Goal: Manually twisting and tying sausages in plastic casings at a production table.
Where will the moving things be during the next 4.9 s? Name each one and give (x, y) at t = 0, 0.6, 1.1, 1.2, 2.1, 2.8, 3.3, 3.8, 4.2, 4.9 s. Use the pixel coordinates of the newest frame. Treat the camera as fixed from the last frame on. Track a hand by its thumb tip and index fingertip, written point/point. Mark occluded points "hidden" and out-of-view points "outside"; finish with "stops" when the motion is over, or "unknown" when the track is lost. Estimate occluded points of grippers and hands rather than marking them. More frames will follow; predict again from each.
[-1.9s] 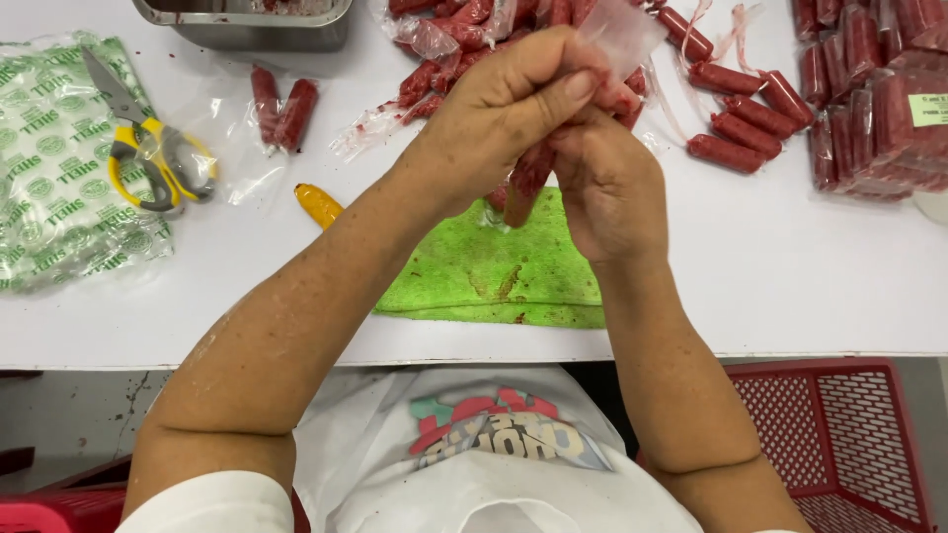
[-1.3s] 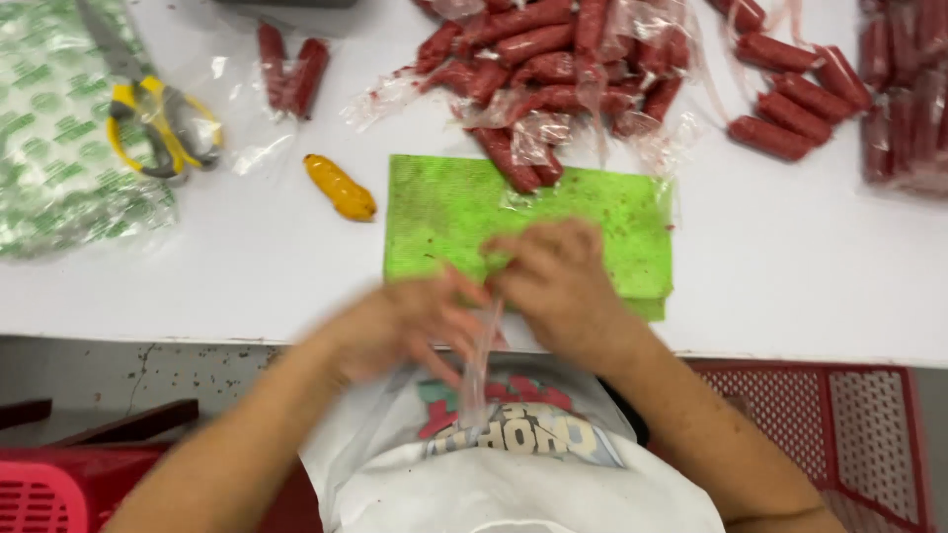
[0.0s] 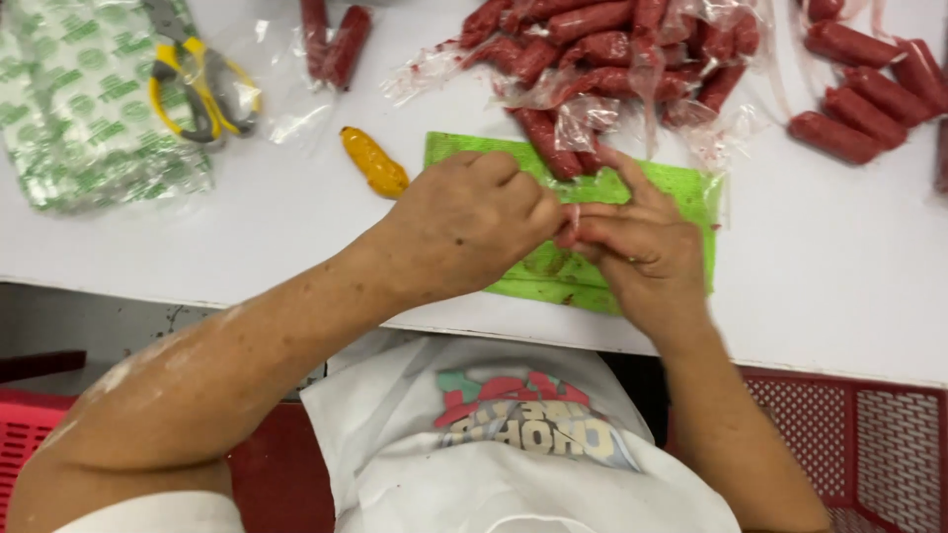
yellow tape-wrapped tool: (375, 161) (415, 195) (558, 236) (545, 240) (266, 237) stops
red sausage in plastic casing: (569, 232) (561, 224) (564, 211) (561, 218) (550, 237) (553, 239) (855, 36) (848, 67) stops
red sausage in plastic casing: hidden hidden hidden hidden hidden hidden hidden (673, 226) (627, 247) (589, 373)
left hand: (540, 208)/(530, 208) (424, 209)/(426, 177) (571, 239)/(573, 211) (566, 242)/(557, 217) (585, 263)/(568, 211) (592, 190)/(597, 202) (658, 124)/(673, 110) outside/(794, 16) (877, 89)/(792, 141) (553, 383)/(532, 379)
right hand: (561, 238)/(562, 232) (581, 197)/(577, 181) (584, 195)/(575, 182) (589, 193)/(576, 181) (579, 229)/(556, 239) (536, 212)/(537, 197) (835, 62)/outside (663, 196)/(659, 194) (613, 250)/(579, 262) (599, 376)/(569, 394)

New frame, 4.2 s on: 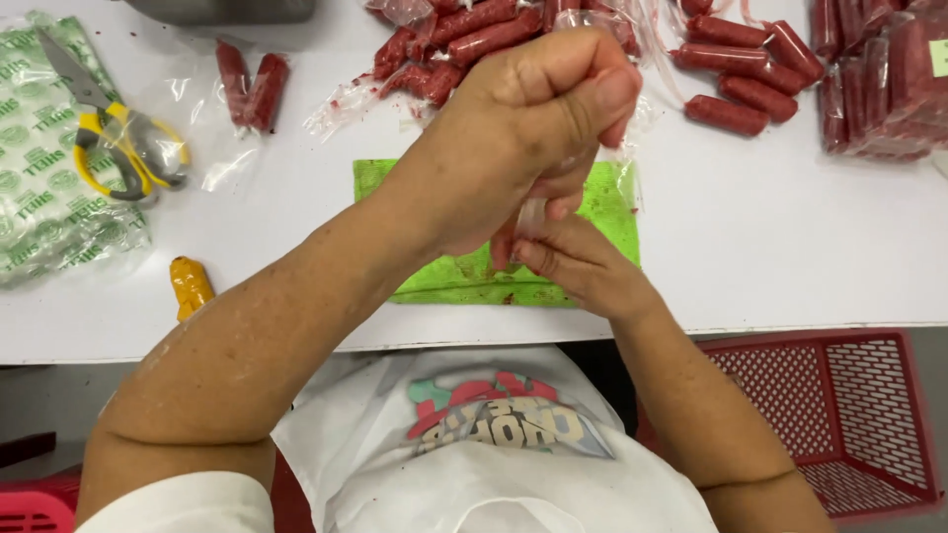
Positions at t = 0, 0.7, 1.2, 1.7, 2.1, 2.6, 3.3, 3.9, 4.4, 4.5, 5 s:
red sausage in plastic casing: (505, 241) (518, 368) (452, 220) (501, 253) (496, 241) (525, 226) outside stops
red sausage in plastic casing: hidden hidden hidden hidden hidden hidden (620, 107) (519, 262) (483, 336) (480, 294) (523, 246)
left hand: (632, 83)/(599, 132) (491, 379)/(475, 379) (507, 251)/(519, 271) (504, 251)/(507, 229) (514, 276)/(486, 230) (541, 145)/(537, 160) outside (386, 220)/(466, 261) (503, 302)/(518, 307) (520, 288)/(532, 301) (531, 247)/(509, 224)
right hand: (520, 246)/(499, 263) (528, 365)/(506, 388) (493, 208)/(492, 206) (516, 264)/(506, 255) (498, 225)/(502, 211) (520, 224)/(512, 239) (629, 48)/(618, 50) (522, 276)/(505, 271) (534, 310)/(531, 303) (524, 257)/(522, 249) (528, 257)/(525, 258)

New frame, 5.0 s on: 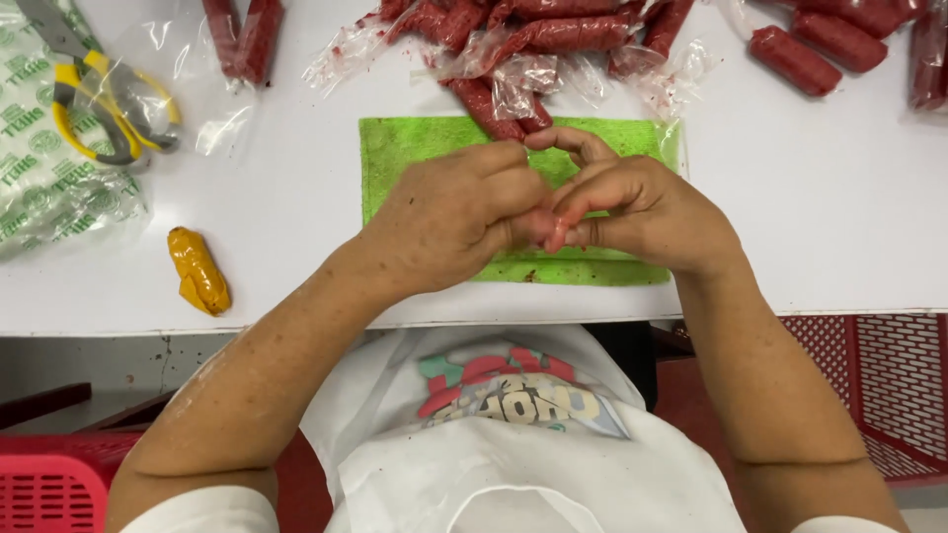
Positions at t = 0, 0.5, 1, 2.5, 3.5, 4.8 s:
red sausage in plastic casing: (548, 231) (531, 207) (585, 223) outside stops
red sausage in plastic casing: hidden hidden hidden (525, 241) (528, 223) (582, 197)
left hand: (558, 233)/(532, 204) (515, 204)/(479, 146) (571, 86)/(569, 88) (487, 313)/(527, 322) (543, 272)/(525, 186) (570, 13)/(580, 15)
right hand: (553, 240)/(549, 241) (518, 206)/(556, 167) (590, 149)/(567, 172) (478, 297)/(497, 294) (532, 229)/(525, 226) (597, 135)/(575, 148)

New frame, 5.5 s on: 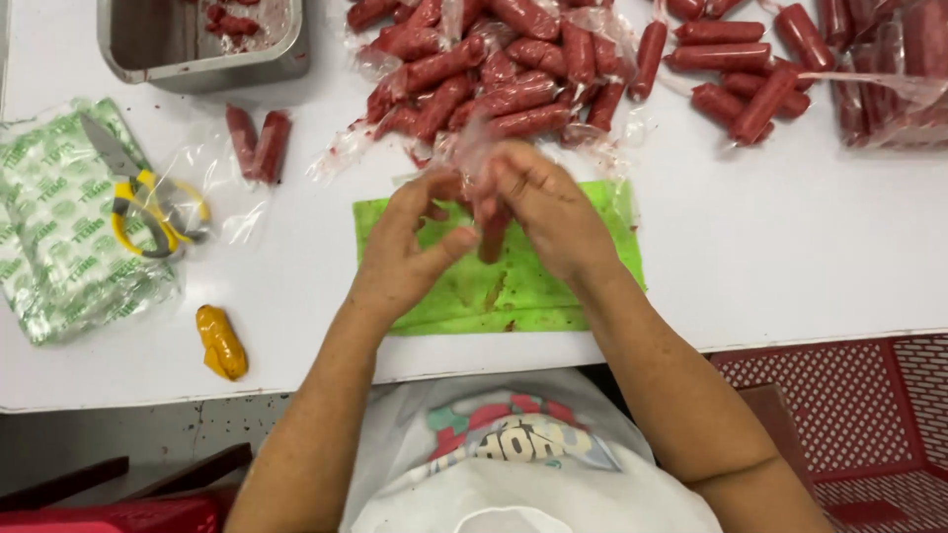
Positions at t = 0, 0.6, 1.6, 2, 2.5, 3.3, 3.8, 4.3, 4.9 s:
red sausage in plastic casing: (493, 230) (479, 270) (490, 286) (495, 292) (452, 387) (492, 294) (483, 283) (495, 297) (754, 155)
left hand: (474, 234)/(456, 175) (443, 224)/(480, 200) (382, 347)/(444, 366) (474, 373)/(488, 390) (452, 349)/(473, 334) (471, 275)/(454, 295) (502, 330)/(464, 284) (488, 287)/(497, 298) (398, 120)/(403, 114)
right hand: (492, 169)/(482, 193) (458, 235)/(464, 270) (443, 360)/(444, 357) (466, 369)/(475, 367) (479, 344)/(471, 345) (483, 299)/(475, 301) (469, 284)/(470, 267) (461, 285)/(475, 253) (740, 68)/(715, 100)

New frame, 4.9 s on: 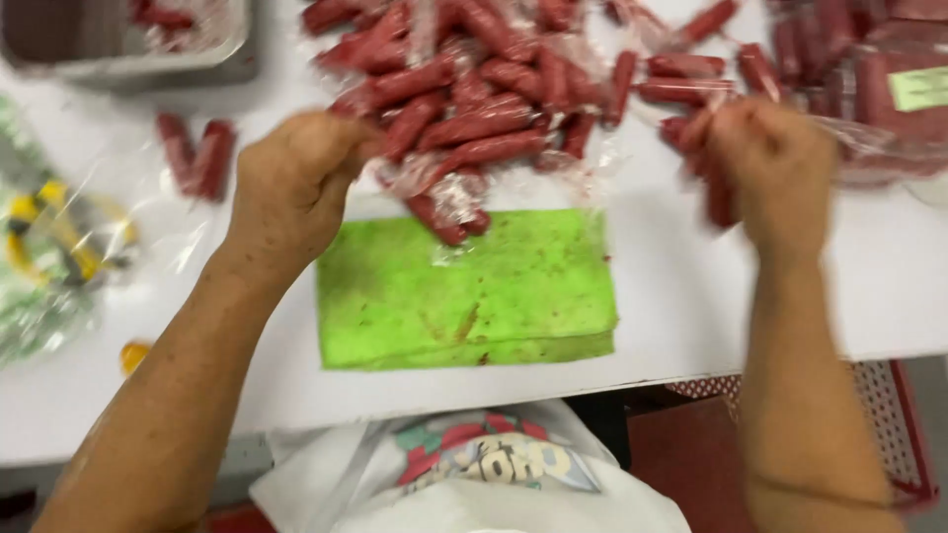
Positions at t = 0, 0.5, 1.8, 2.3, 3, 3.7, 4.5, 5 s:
red sausage in plastic casing: (721, 190) (727, 111) stops
red sausage in plastic casing: hidden (425, 157) (478, 343) (475, 318) (430, 489) (394, 294) (440, 324) (431, 339)
left hand: (367, 145)/(373, 140) (267, 225)/(276, 208) (469, 176)/(492, 214) (472, 277)/(467, 300) (427, 468)/(423, 461) (446, 299)/(438, 317) (450, 337)/(404, 332) (459, 345)/(423, 314)
right hand: (717, 109)/(691, 138) (444, 114)/(434, 105) (488, 279)/(466, 299) (493, 297)/(482, 308) (449, 492)/(443, 484) (422, 280)/(419, 268) (466, 324)/(435, 298) (454, 339)/(427, 323)

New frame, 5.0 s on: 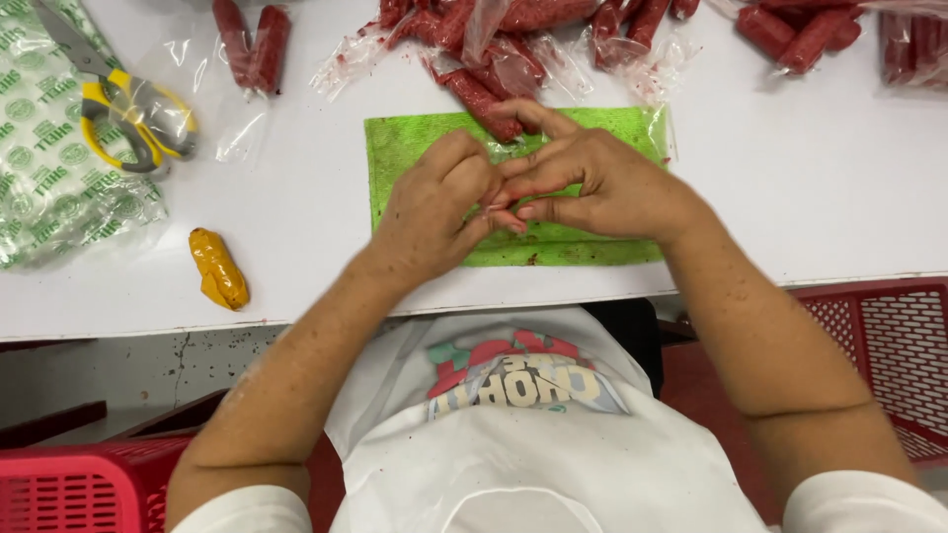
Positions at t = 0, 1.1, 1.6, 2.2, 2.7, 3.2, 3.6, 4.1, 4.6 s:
red sausage in plastic casing: (501, 207) (681, 148) (699, 68) stops
red sausage in plastic casing: hidden hidden (546, 83) (549, 205) (517, 330) (533, 217) (533, 206) (527, 199) (650, 137)
left hand: (524, 222)/(486, 196) (460, 52)/(449, 11) outside (398, 146)/(499, 202) (518, 288)/(533, 283) (492, 188)/(502, 192) (550, 218)/(521, 193) (540, 168)/(550, 164) (484, 34)/(464, 24)
right hand: (519, 217)/(492, 200) (654, 87)/(648, 113) (573, 57)/(557, 59) (529, 198)/(524, 203) (585, 311)/(584, 318) (541, 218)/(535, 218) (555, 207)/(532, 199) (526, 168)/(542, 135) (636, 94)/(621, 98)

